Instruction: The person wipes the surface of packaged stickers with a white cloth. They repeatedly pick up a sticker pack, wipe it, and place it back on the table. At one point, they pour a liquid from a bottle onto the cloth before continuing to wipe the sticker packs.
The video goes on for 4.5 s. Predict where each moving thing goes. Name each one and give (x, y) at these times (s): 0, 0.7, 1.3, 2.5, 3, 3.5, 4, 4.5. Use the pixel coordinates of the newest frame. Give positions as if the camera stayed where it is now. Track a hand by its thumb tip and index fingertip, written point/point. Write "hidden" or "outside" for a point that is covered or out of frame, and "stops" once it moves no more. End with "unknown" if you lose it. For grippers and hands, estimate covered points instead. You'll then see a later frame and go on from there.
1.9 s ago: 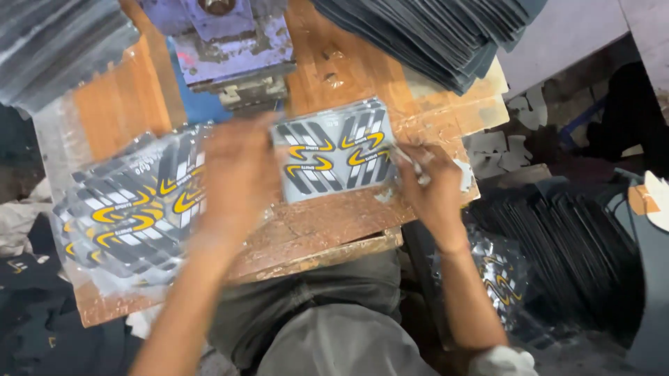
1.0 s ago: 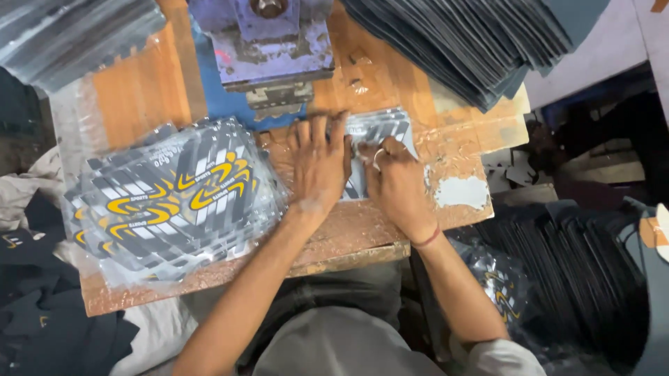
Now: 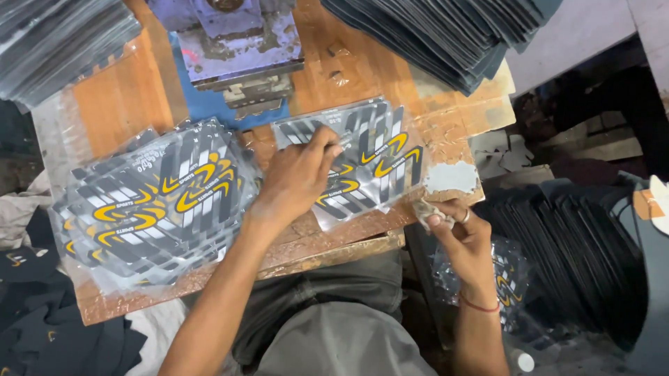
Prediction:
small white cloth: (432, 213) (436, 128) (410, 166) hidden (412, 149) (420, 164) (385, 116) (410, 98)
grey and yellow sticker pack: (361, 178) (378, 249) (162, 199) hidden hidden hidden hidden hidden
grey and yellow sticker pack: (329, 127) (360, 163) (169, 201) stops
left hand: (338, 150)/(331, 142) (340, 243)/(336, 238) (83, 188)/(92, 165) (374, 175)/(365, 141) (336, 172)/(309, 136) (375, 124)/(362, 99) (349, 130)/(348, 104) (349, 129)/(351, 110)
right hand: (431, 219)/(427, 208) (433, 131)/(431, 120) (408, 171)/(413, 158) (388, 153)/(384, 142) (417, 154)/(415, 144) (413, 177)/(413, 168) (384, 123)/(381, 113) (408, 106)/(405, 94)

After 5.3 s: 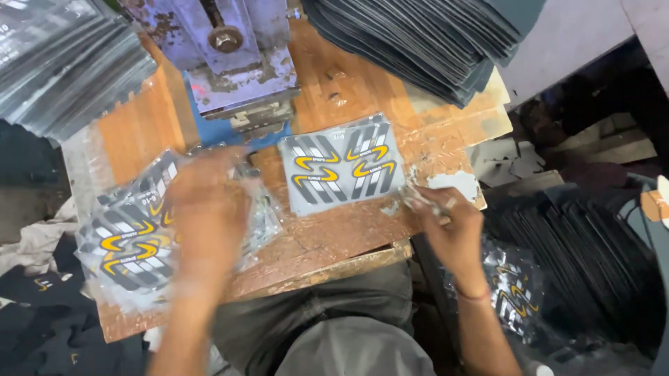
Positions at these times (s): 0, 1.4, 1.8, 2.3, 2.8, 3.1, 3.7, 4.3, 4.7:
small white cloth: (418, 197) (422, 121) (453, 193) (440, 187) (401, 196) (369, 202) (413, 170) (387, 195) (348, 152)
grey and yellow sticker pack: (167, 230) (154, 234) (154, 234) (154, 234) hidden hidden hidden hidden hidden
grey and yellow sticker pack: (343, 165) (343, 165) (336, 185) (364, 294) (154, 224) stops
grey and yellow sticker pack: hidden hidden hidden (346, 185) (341, 184) (341, 184) (341, 166) (343, 165) (335, 168)
left hand: (243, 187)/(240, 154) (327, 149)/(320, 136) (308, 165)/(304, 157) (344, 268)/(345, 261) (110, 213)/(100, 195) (299, 222)/(273, 177) (317, 150)/(327, 130) (325, 152)/(332, 126) (320, 155)/(325, 122)
right hand: (420, 200)/(420, 184) (420, 121)/(420, 112) (454, 195)/(454, 191) (444, 188)/(445, 184) (404, 200)/(402, 193) (365, 203)/(369, 194) (411, 171)/(412, 159) (393, 196)/(382, 183) (355, 158)/(348, 152)

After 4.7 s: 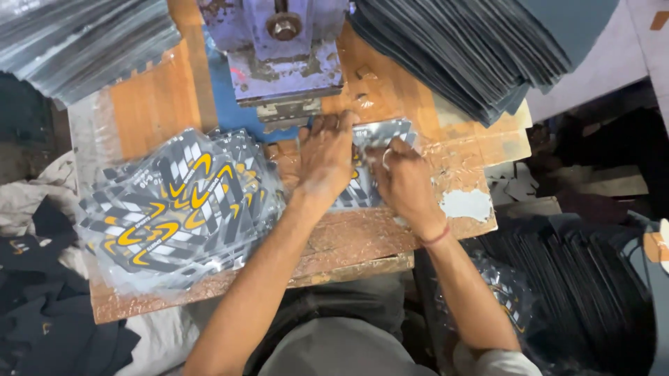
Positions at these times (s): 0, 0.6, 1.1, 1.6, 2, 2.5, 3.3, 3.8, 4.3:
small white cloth: (372, 153) (439, 223) (429, 177) (401, 218) (372, 159) (468, 223) (399, 214) (371, 147) (446, 225)
grey and yellow sticker pack: (358, 167) (369, 173) (184, 206) (184, 206) (184, 206) (184, 206) hidden hidden hidden
grey and yellow sticker pack: hidden hidden (361, 165) (361, 165) (361, 165) (336, 210) (191, 206) stops
left hand: (340, 151)/(350, 119) (358, 153)/(363, 145) (344, 177)/(340, 134) (361, 150)/(349, 128) (358, 150)/(346, 128) (307, 207)/(315, 177) (354, 149)/(343, 123) (345, 145)/(341, 121) (355, 164)/(355, 158)
right hand: (379, 159)/(373, 152) (438, 227)/(436, 217) (429, 179)/(429, 165) (403, 224)/(393, 208) (381, 176)/(367, 165) (466, 227)/(466, 214) (406, 222)/(397, 207) (373, 152)/(362, 145) (445, 228)/(443, 217)

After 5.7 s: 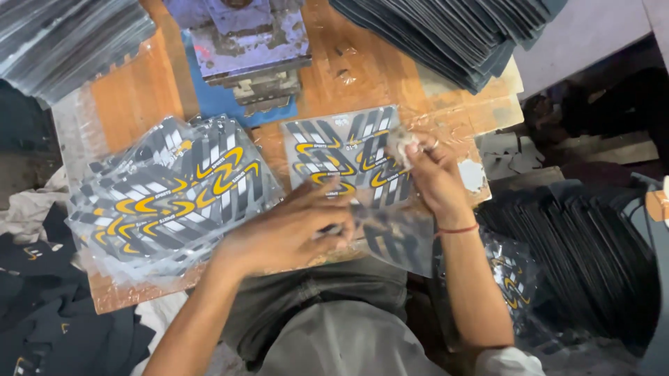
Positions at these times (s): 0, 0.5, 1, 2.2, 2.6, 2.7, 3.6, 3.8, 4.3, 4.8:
small white cloth: (403, 147) (388, 146) (367, 125) (421, 203) (441, 209) (404, 178) (388, 145) (377, 175) (433, 196) (382, 152)
grey and yellow sticker pack: (382, 230) (184, 210) (177, 203) (177, 203) hidden hidden hidden hidden hidden hidden
grey and yellow sticker pack: (350, 167) (341, 156) (341, 156) (346, 163) (175, 208) (173, 202) (155, 201) stops
grey and yellow sticker pack: hidden hidden hidden hidden (331, 154) (331, 154) (331, 154) (331, 154) (352, 181) (355, 218)
left hand: (340, 245)/(337, 237) (158, 185)/(141, 163) (335, 139)/(332, 115) (343, 137)/(341, 132) (152, 173)/(148, 162) (202, 171)/(173, 138) (335, 139)/(311, 113) (332, 135)/(316, 114) (339, 176)/(343, 171) (327, 233)/(328, 221)
right hand: (416, 148)/(406, 138) (397, 150)/(394, 136) (365, 133)/(361, 126) (427, 212)/(423, 199) (442, 209)/(441, 195) (411, 185)/(408, 170) (392, 147)/(382, 140) (378, 184)/(367, 173) (438, 198)/(438, 189) (388, 154)/(380, 145)

